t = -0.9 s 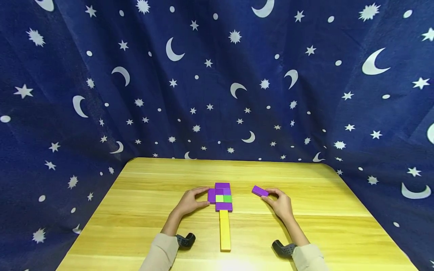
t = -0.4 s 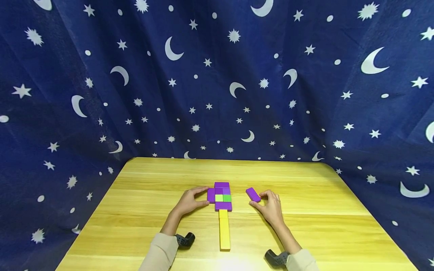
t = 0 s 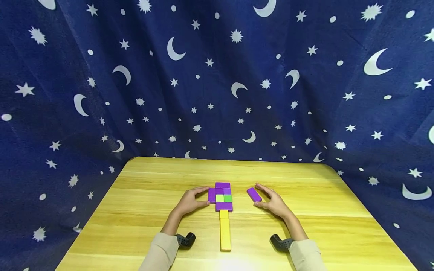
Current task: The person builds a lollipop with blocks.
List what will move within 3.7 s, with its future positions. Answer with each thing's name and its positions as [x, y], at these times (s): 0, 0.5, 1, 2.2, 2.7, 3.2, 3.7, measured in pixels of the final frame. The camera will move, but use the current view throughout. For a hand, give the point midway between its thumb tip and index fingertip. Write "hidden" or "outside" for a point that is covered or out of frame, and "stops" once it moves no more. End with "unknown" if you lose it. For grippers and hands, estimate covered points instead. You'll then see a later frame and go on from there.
purple rectangular block: [254, 195] [254, 195] [253, 196] [236, 196] stops
right hand: [260, 196] [258, 197] [258, 197] [241, 197] stops

